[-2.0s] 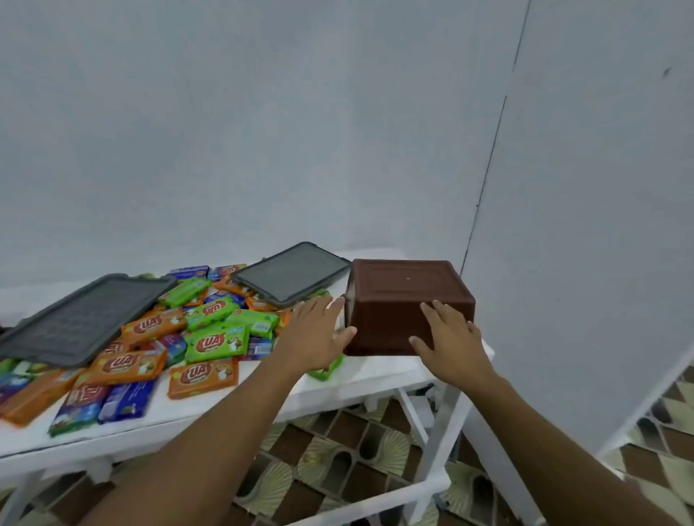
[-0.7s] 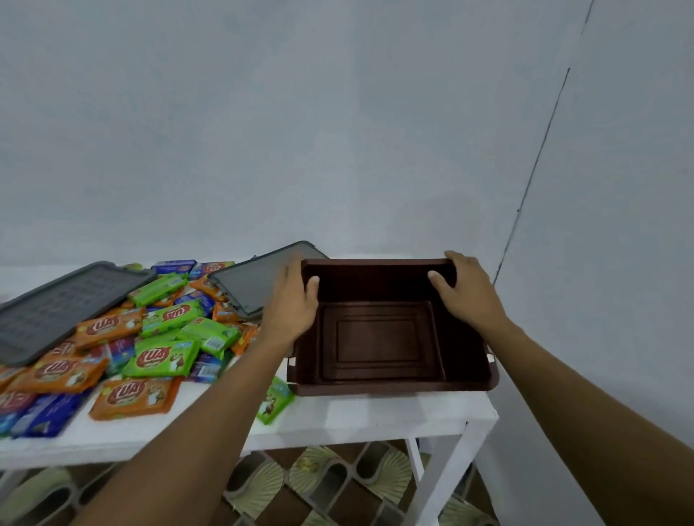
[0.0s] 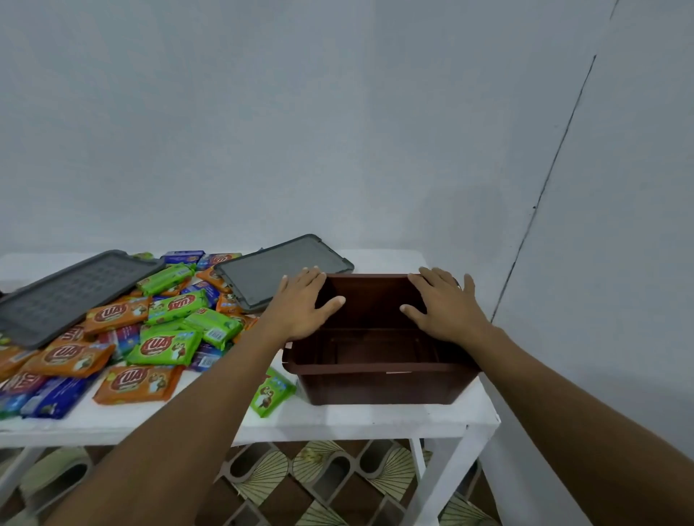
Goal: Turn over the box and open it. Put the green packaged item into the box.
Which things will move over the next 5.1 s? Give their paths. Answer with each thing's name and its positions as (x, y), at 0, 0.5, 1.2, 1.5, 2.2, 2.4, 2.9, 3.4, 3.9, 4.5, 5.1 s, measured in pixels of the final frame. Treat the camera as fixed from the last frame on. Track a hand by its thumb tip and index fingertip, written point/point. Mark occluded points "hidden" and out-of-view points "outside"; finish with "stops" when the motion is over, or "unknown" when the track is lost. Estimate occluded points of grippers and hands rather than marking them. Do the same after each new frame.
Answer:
green soap packet: (165, 347) (160, 340) (152, 329) (167, 304) (345, 291) (353, 325) (351, 340) stops
green soap packet: (270, 392) (270, 392) (235, 362) (214, 301) (402, 326) (409, 340) (400, 338) stops
orange soap packet: (67, 358) (67, 358) (67, 358) (67, 358) (67, 358) (67, 358) (67, 358) (67, 358) (67, 358) (67, 358) (83, 354)
left hand: (339, 295)/(323, 270) (206, 350)/(205, 306) (157, 350)/(164, 298) (163, 328)/(175, 276) (342, 315)/(350, 268) (347, 348)/(355, 308) (342, 353)/(357, 317) (342, 337)/(344, 321) (331, 335)/(334, 321) (203, 343)/(213, 326) (111, 379)/(132, 344)
right hand: (403, 303)/(411, 272) (295, 311)/(297, 295) (210, 380)/(229, 347) (192, 319)/(199, 297) (394, 339)/(384, 306) (406, 356)/(390, 321) (409, 348)/(399, 319) (410, 346)/(399, 317) (407, 346)/(408, 319) (306, 287)/(302, 290) (184, 372)/(190, 344)

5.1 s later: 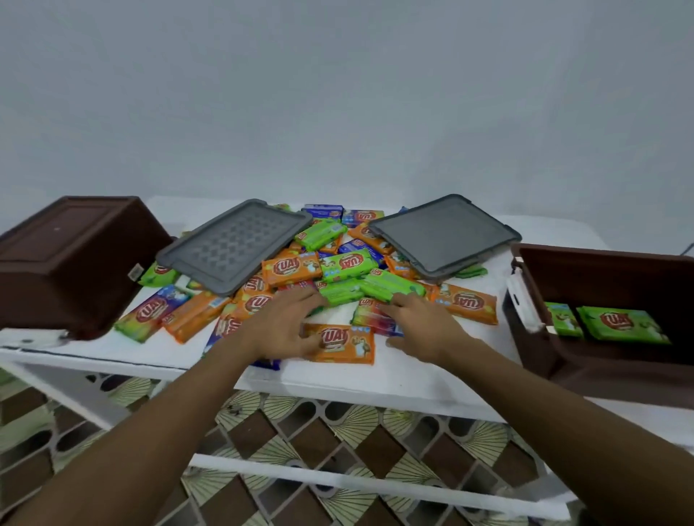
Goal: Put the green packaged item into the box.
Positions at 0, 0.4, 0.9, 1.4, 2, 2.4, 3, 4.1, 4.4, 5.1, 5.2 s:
green soap packet: (562, 320) (562, 320) (562, 320) (562, 320) (562, 320) (562, 320) (577, 319) (562, 317) stops
orange soap packet: (275, 307) (287, 306) (350, 280) (489, 261) (619, 288) (564, 346) (570, 355) stops
rainbow soap packet: (377, 317) (377, 315) (434, 278) (599, 261) outside (654, 359) (650, 363) stops
green soap packet: (393, 286) (393, 286) (393, 286) (393, 286) (393, 286) (393, 286) (393, 286) (393, 286) (394, 283) (402, 277) (409, 274)
left hand: (326, 338)/(328, 303) (295, 320)/(301, 281) (363, 292)/(358, 258) (515, 273)/(499, 234) (659, 303)/(633, 265) (588, 356)/(584, 338) (576, 331)/(581, 332) (404, 308)/(408, 285) (341, 311)/(344, 283) (353, 287)/(348, 248) (360, 289)/(352, 247)
right hand: (384, 337)/(382, 307) (379, 335)/(383, 302) (433, 262)/(428, 265) (599, 253)/(592, 246) (677, 311)/(674, 296) (657, 366)/(630, 358) (645, 329)/(617, 336) (543, 278)/(530, 277) (436, 297)/(419, 283) (415, 269)/(412, 273) (420, 267)/(418, 273)

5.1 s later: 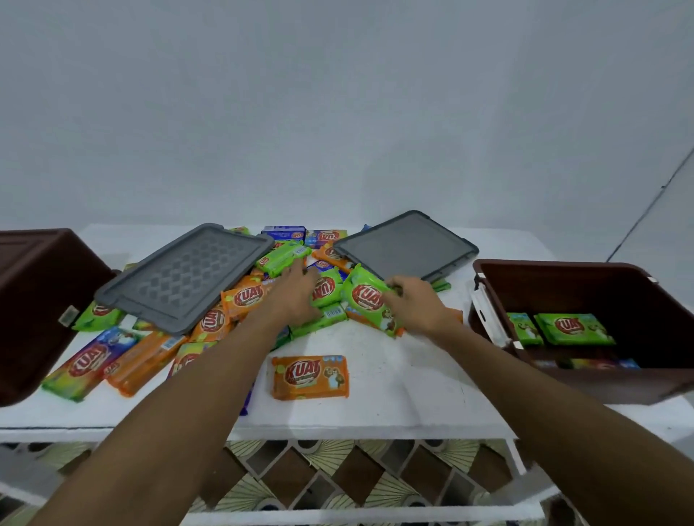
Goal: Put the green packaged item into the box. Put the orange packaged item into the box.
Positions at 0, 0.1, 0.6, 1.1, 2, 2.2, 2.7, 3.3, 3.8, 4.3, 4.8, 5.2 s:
green soap packet: (323, 286) (327, 286) (397, 260) (543, 261) (522, 338) (523, 335) (521, 324) stops
green soap packet: (371, 299) (377, 296) (471, 258) (592, 300) (575, 323) (576, 323) (575, 323) (578, 322) stops
orange soap packet: (310, 376) (310, 376) (310, 376) (310, 376) (310, 376) (310, 376) (310, 376) (310, 376) (310, 376) (315, 376) (313, 362) (321, 343)
orange soap packet: (377, 316) (377, 316) (377, 316) (377, 316) (377, 316) (377, 316) (377, 316) (377, 316) (377, 316) (372, 317) (379, 366) (388, 363)
left hand: (321, 314)/(314, 273) (329, 316)/(318, 272) (419, 283)/(394, 242) (553, 254)/(551, 227) (528, 344)/(548, 306) (527, 336)/(542, 311) (532, 333)/(520, 305) (541, 321)/(518, 310) (359, 336)/(368, 319) (321, 392)/(323, 339) (322, 382)/(321, 328) (331, 363)/(319, 314)
right hand: (383, 292)/(381, 295) (388, 290)/(386, 296) (477, 253)/(471, 254) (606, 303)/(595, 285) (595, 332)/(569, 302) (594, 332)/(571, 304) (590, 337)/(573, 308) (588, 332)/(571, 308) (476, 289)/(470, 290) (373, 355)/(376, 317) (399, 354)/(362, 326) (401, 386)/(380, 337)

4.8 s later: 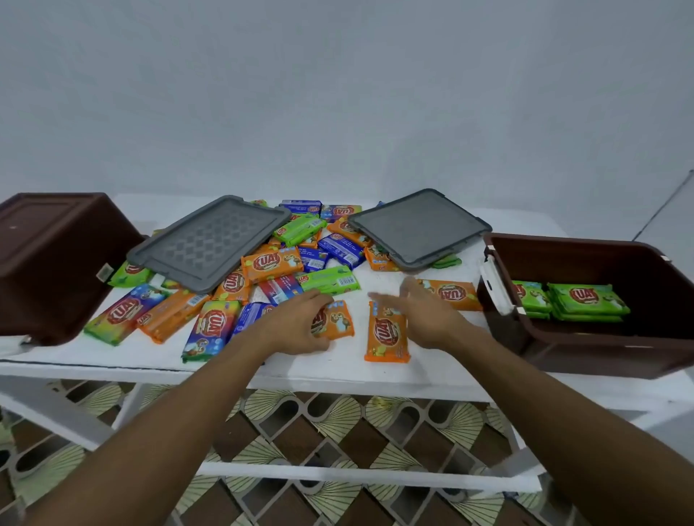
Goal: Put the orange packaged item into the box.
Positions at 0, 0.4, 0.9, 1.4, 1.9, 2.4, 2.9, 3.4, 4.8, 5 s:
orange soap packet: (325, 322) (334, 305) (433, 253) (575, 279) (539, 331) stops
orange soap packet: (387, 331) (395, 327) (528, 243) (606, 321) (591, 339) stops
green soap packet: (327, 282) (327, 282) (327, 282) (327, 282) (327, 282) (327, 282) (327, 282) (327, 282) (347, 292) (354, 287)
orange soap packet: (450, 294) (450, 294) (450, 294) (450, 294) (450, 294) (450, 294) (450, 294) (450, 294) (407, 308) (413, 285)
left hand: (333, 340)/(333, 292) (342, 323)/(333, 279) (434, 238)/(435, 224) (591, 267)/(585, 260) (541, 327)/(545, 325) (526, 297)/(527, 289) (521, 258)/(510, 256) (369, 301)/(362, 277) (346, 317)/(343, 269) (358, 310)/(355, 259)
right hand: (407, 319)/(372, 292) (406, 347)/(389, 302) (538, 244)/(533, 231) (626, 316)/(593, 304) (630, 331)/(598, 334) (612, 310)/(594, 290) (588, 288)/(578, 281) (475, 269)/(467, 267) (397, 332)/(418, 282) (401, 303)/(417, 264)

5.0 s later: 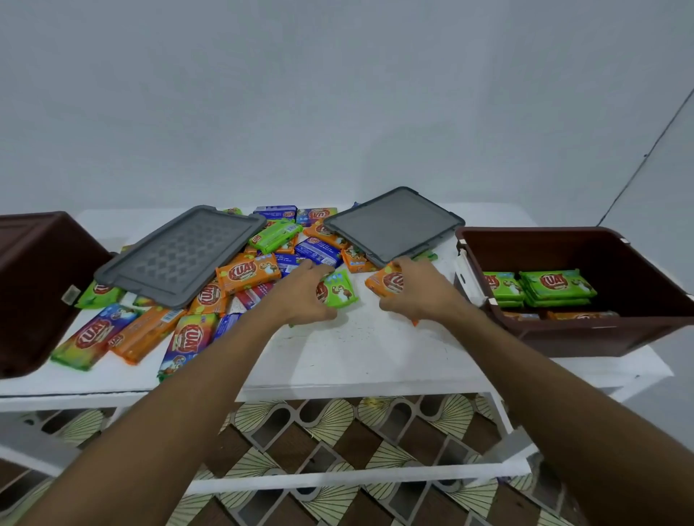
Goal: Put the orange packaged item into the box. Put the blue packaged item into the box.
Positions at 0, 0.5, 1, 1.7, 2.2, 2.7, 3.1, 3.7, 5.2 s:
green soap packet: (333, 290) (435, 234) (517, 267) (508, 279) (508, 277) (481, 285) stops
orange soap packet: (391, 283) (517, 243) (556, 280) (552, 280) (553, 279) (537, 282) stops
blue soap packet: (227, 326) (227, 326) (227, 326) (227, 326) (227, 326) (227, 326) (227, 326) (227, 326) (389, 249)
rainbow soap packet: (255, 295) (255, 295) (255, 295) (255, 295) (255, 295) (255, 295) (255, 295) (255, 295) (478, 238)
left hand: (337, 313)/(332, 262) (438, 258)/(433, 212) (520, 283)/(529, 246) (503, 294)/(504, 255) (505, 298)/(492, 263) (498, 273)/(476, 258) (346, 281)/(343, 267) (229, 323)/(221, 315) (388, 233)/(384, 216)
right hand: (379, 303)/(393, 263) (522, 263)/(510, 222) (579, 286)/(549, 267) (573, 286)/(566, 265) (577, 293)/(566, 267) (535, 289)/(532, 270) (430, 248)/(432, 248) (277, 319)/(267, 301) (479, 221)/(482, 222)

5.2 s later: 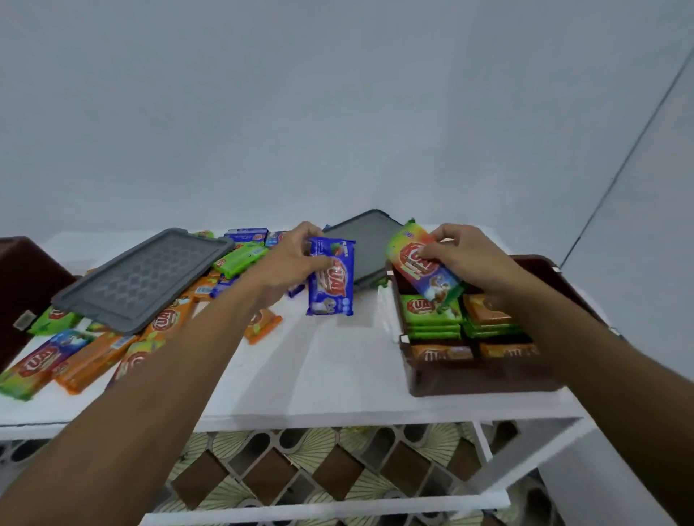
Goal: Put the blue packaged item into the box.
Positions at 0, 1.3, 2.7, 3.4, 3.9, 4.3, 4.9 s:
blue soap packet: (331, 277) (462, 349) (447, 350) stops
rainbow soap packet: (424, 265) (494, 346) (547, 350) stops
orange soap packet: (260, 323) (260, 323) (249, 307) (240, 324) (235, 327) (240, 341) (256, 334)
orange soap packet: (320, 285) (320, 285) (320, 285) (319, 284) (320, 305) (314, 328) (316, 309)
left hand: (332, 260)/(328, 243) (452, 349)/(452, 339) (280, 332)/(277, 300) (237, 338)/(234, 298) (239, 336)/(247, 308) (232, 348)/(260, 314) (266, 359)/(264, 320)
right hand: (415, 250)/(420, 251) (525, 344)/(496, 341) (375, 285)/(367, 282) (294, 321)/(310, 287) (294, 331)/(302, 306) (291, 343)/(317, 325) (303, 332)/(304, 283)

